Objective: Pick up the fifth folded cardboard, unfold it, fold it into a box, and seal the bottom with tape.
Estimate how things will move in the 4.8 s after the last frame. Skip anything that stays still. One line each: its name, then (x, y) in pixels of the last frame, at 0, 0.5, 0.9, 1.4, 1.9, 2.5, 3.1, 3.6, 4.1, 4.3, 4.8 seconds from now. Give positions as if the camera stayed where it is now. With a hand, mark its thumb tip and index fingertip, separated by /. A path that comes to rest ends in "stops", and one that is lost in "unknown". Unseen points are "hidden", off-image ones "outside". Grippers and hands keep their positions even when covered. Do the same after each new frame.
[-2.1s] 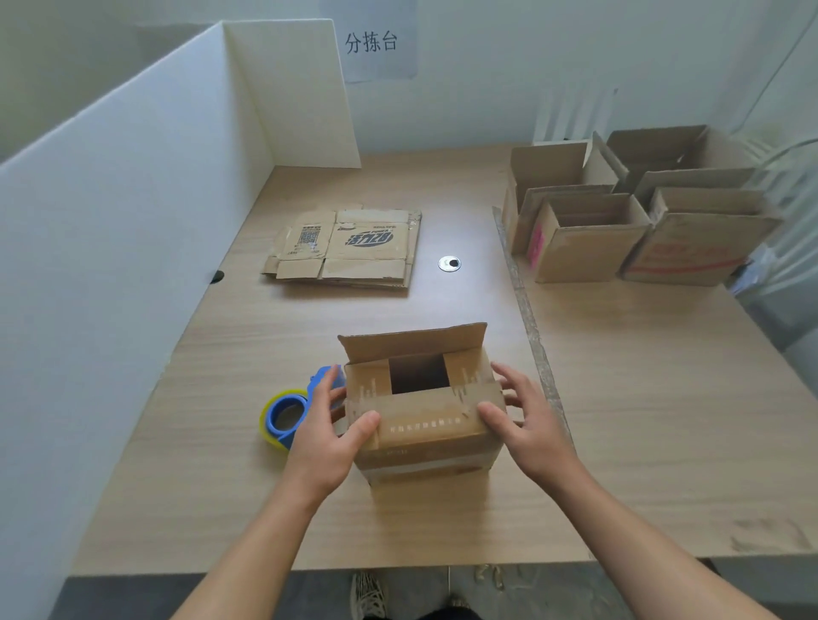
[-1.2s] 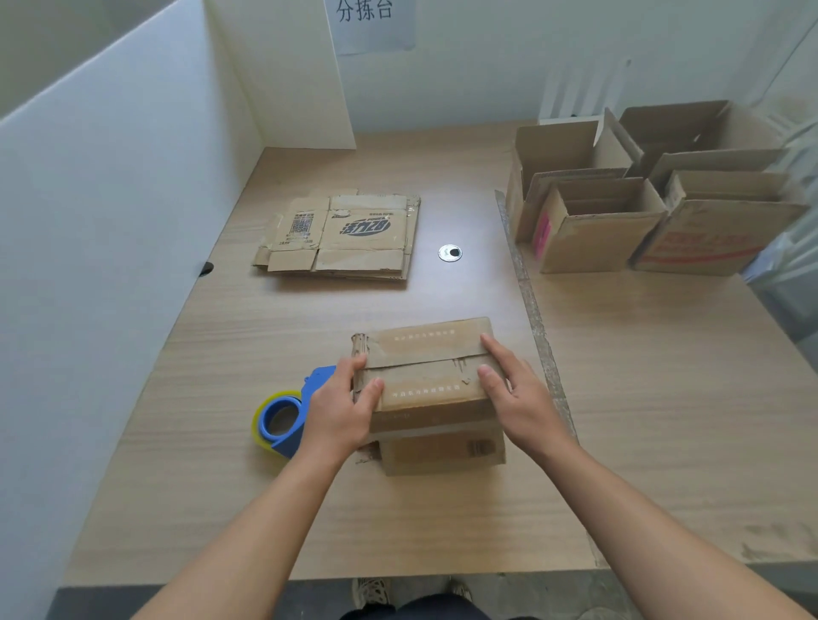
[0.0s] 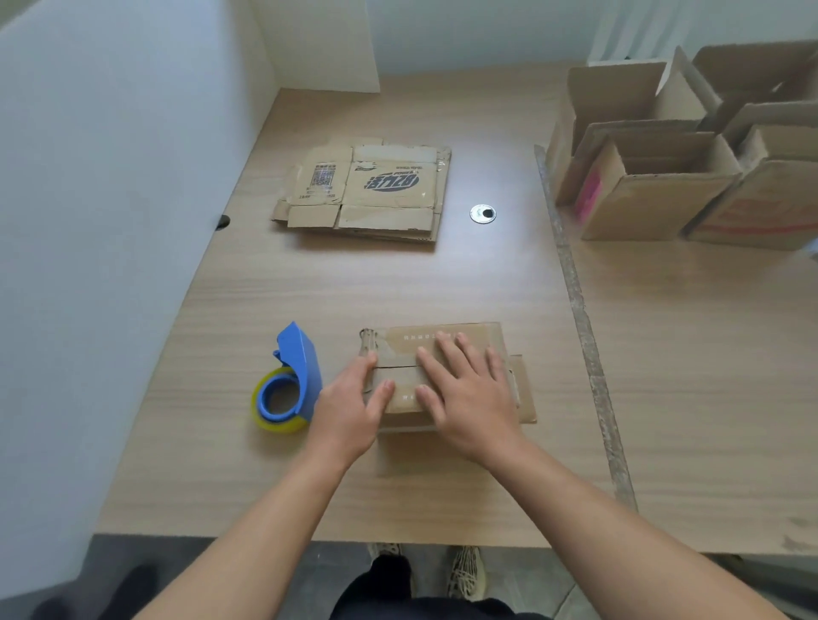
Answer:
small brown cardboard box: (437, 381) (426, 382) (420, 382) (420, 382) (425, 383) (443, 390) stops
blue tape dispenser with yellow roll: (289, 382) (289, 382) (282, 375) (288, 374) (347, 333) (388, 341) (415, 363) stops
left hand: (388, 379)/(375, 354) (319, 364)/(308, 351) (309, 386)/(289, 341) (319, 375)/(297, 334) (349, 371)/(365, 319) (387, 384)/(418, 346) (405, 382)/(449, 333) (407, 379)/(452, 330) (406, 379)/(449, 332) (407, 379)/(451, 332) (426, 377)/(448, 328)
right hand: (420, 383)/(419, 345) (419, 379)/(420, 352) (417, 380)/(418, 345) (417, 380)/(418, 355) (437, 352)/(434, 314) (444, 353)/(433, 344) (506, 337)/(494, 349) (508, 355)/(510, 364) (499, 361)/(507, 370) (497, 361)/(510, 371) (482, 377)/(481, 350)

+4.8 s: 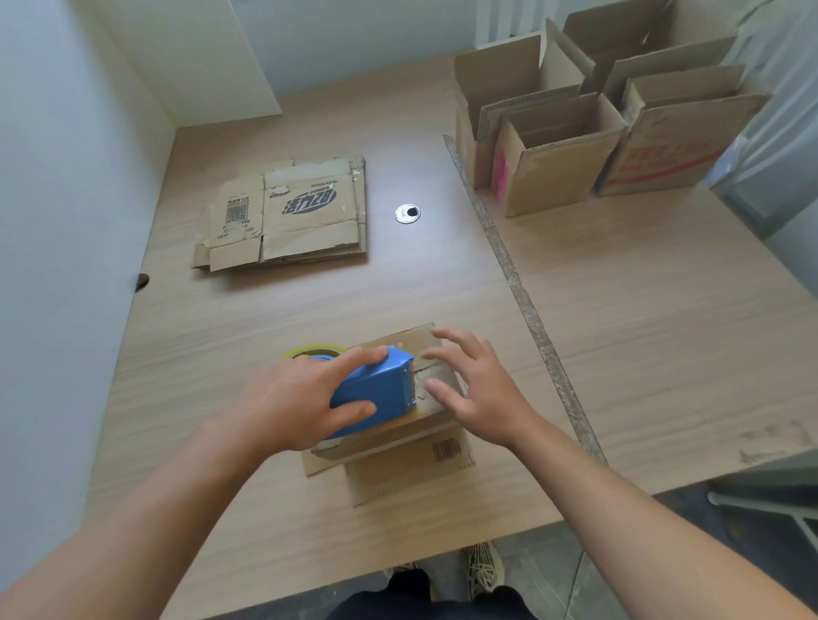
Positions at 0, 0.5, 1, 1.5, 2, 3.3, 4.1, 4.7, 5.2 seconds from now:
small brown cardboard box: (394, 407) (391, 403) (378, 398) (362, 399) (353, 400) (374, 390) (385, 389) (361, 389) (372, 388)
blue tape dispenser with yellow roll: (353, 389) (350, 384) (235, 398) (192, 429) (227, 431) (256, 427) (265, 431) (268, 432) (279, 431)
left hand: (369, 397)/(379, 342) (363, 390)/(377, 338) (269, 390)/(289, 354) (214, 419)/(242, 396) (247, 422)/(272, 401) (275, 411)/(295, 390) (278, 415)/(302, 390) (289, 412)/(298, 395) (304, 398)/(296, 400)
right hand: (428, 380)/(422, 353) (413, 409)/(405, 331) (419, 410)/(398, 361) (417, 409)/(396, 359) (413, 410)/(401, 341) (402, 350)/(429, 294) (443, 337)/(445, 365) (346, 373)/(359, 329) (352, 370)/(363, 327)

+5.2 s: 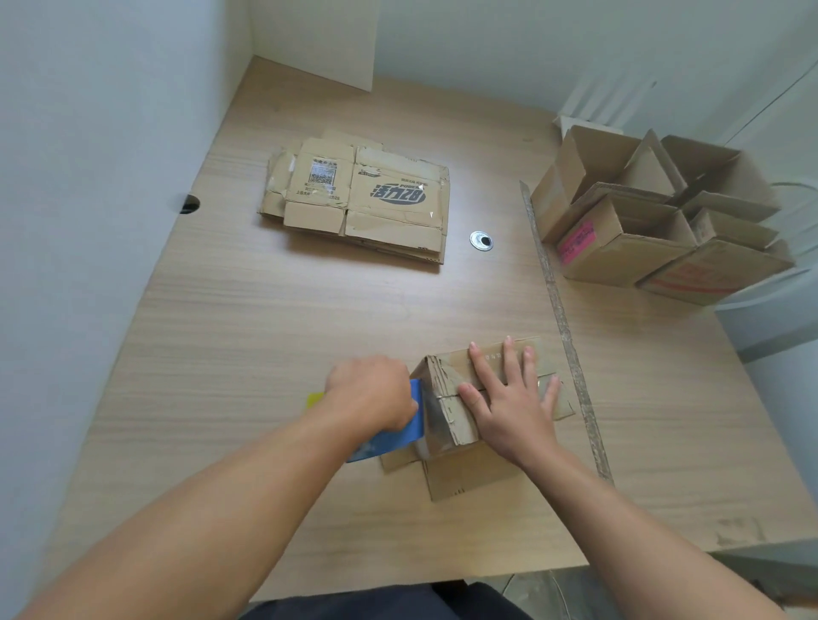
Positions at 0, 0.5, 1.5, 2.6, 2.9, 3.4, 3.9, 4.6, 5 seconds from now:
small brown cardboard box: (481, 407) (484, 403) (512, 370) (523, 379) (523, 379) (523, 379) (523, 379) (521, 370) (518, 368)
blue tape dispenser with yellow roll: (371, 422) (321, 423) (400, 429) (484, 448) (464, 447) (458, 435) (448, 432) (458, 434) (460, 433)
left hand: (407, 396)/(393, 395) (349, 396)/(339, 390) (414, 421)/(412, 365) (489, 459)/(511, 402) (490, 436)/(502, 406) (486, 427)/(491, 409) (475, 423)/(488, 404) (483, 424)/(497, 403) (479, 427)/(503, 400)
right hand: (462, 383)/(472, 343) (427, 394)/(455, 362) (500, 404)/(482, 372) (590, 382)/(594, 401) (568, 394)/(572, 414) (545, 397)/(541, 413) (556, 398)/(554, 421) (537, 397)/(512, 374) (539, 400)/(516, 378)

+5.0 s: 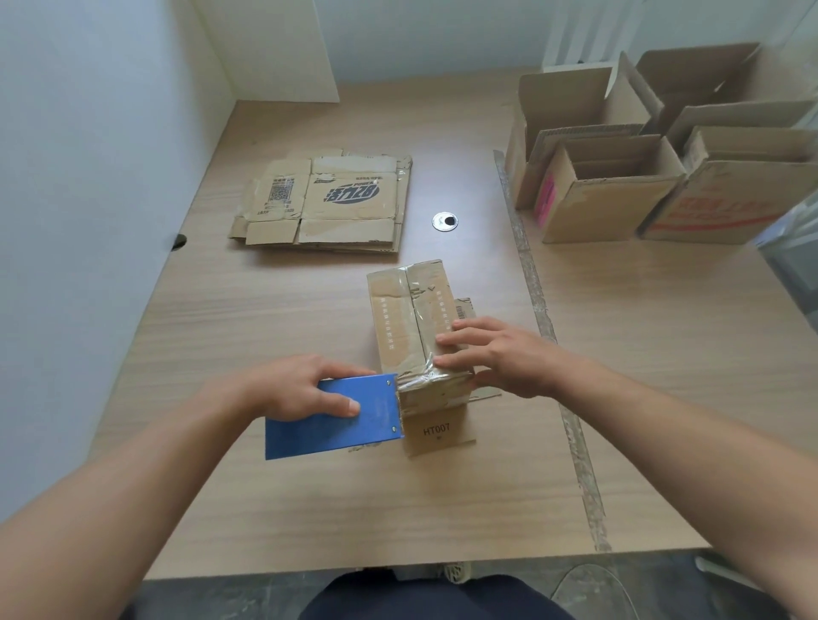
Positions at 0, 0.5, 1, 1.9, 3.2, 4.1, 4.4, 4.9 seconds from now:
small brown cardboard box: (422, 346) (418, 342) (415, 335) (409, 334) (437, 345) (431, 333) (430, 327) (374, 346)
blue tape dispenser with yellow roll: (334, 415) (332, 414) (298, 413) (324, 382) (326, 338) (290, 356) (284, 354) (273, 361)
left hand: (360, 409)/(385, 380) (356, 405)/(383, 373) (326, 401)/(350, 364) (353, 370)/(358, 336) (333, 323)/(329, 281) (294, 343)/(294, 298) (287, 347)/(287, 297) (286, 388)/(304, 349)
right hand: (465, 378)/(436, 358) (419, 397)/(409, 360) (411, 380)/(407, 351) (399, 374)/(403, 353) (446, 384)/(421, 321) (398, 354)/(387, 313) (355, 359)/(385, 322) (409, 378)/(378, 362)

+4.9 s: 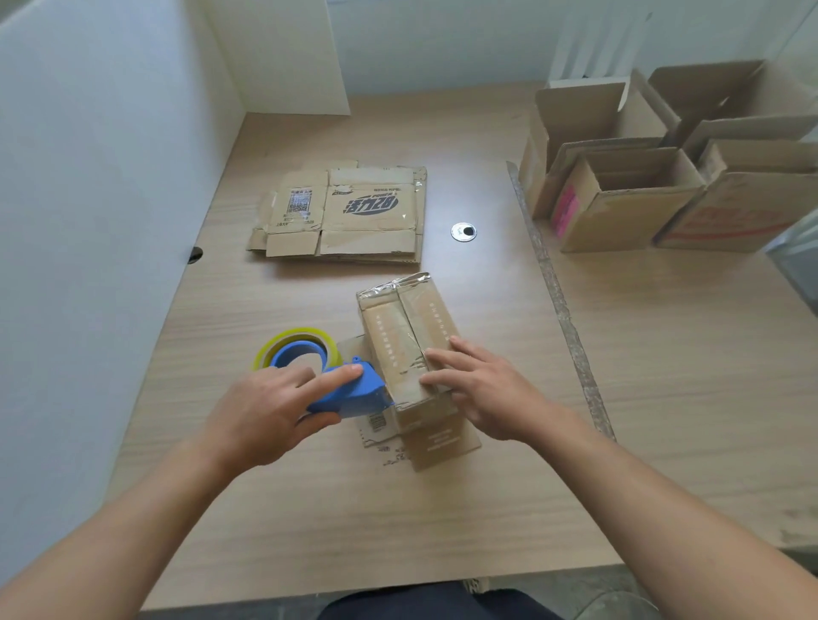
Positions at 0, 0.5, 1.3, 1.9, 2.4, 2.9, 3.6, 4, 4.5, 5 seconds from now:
blue tape dispenser with yellow roll: (323, 376) (346, 389) (351, 426) (347, 430) (343, 428) (342, 429) (346, 430) (304, 428) (311, 422) (325, 402)
left hand: (339, 404)/(353, 363) (356, 426)/(374, 372) (376, 407)/(399, 388) (373, 411)/(390, 400) (369, 408)/(382, 401) (369, 409)/(389, 401) (372, 415)/(394, 396) (331, 414)/(358, 386) (335, 403)/(345, 364) (358, 382)/(355, 361)
right hand: (451, 390)/(418, 374) (399, 373)/(397, 374) (490, 356)/(506, 381) (473, 366)/(475, 393) (475, 370)/(487, 391) (465, 382)/(477, 397) (432, 394)/(413, 360) (432, 381)/(420, 357) (430, 386)/(413, 355) (423, 381)/(411, 348)

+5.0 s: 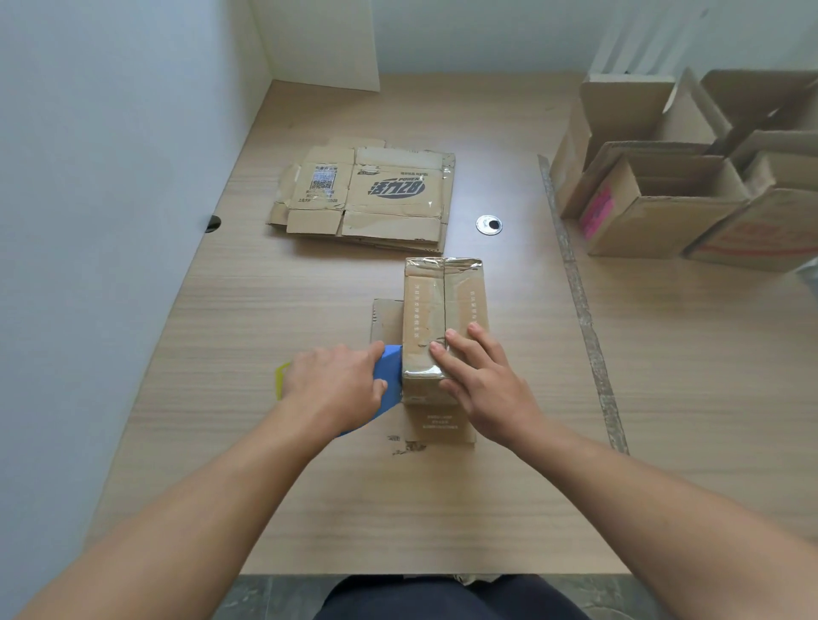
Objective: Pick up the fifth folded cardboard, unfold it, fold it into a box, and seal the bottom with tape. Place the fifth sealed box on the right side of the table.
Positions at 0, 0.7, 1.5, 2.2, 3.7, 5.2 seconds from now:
small brown cardboard box: (442, 340) (441, 354) (453, 353) (489, 384) (519, 349) (497, 369)
blue tape dispenser with yellow roll: (343, 387) (306, 397) (310, 409) stops
left hand: (378, 370)/(375, 348) (329, 406)/(310, 356) (414, 359)/(404, 347) (432, 362)/(426, 349) (456, 352)/(442, 321) (428, 428)/(417, 393)
right hand: (443, 375)/(433, 341) (445, 386)/(454, 333) (465, 378)/(493, 345) (519, 331)/(521, 318) (573, 352)/(584, 316) (541, 426)/(536, 405)

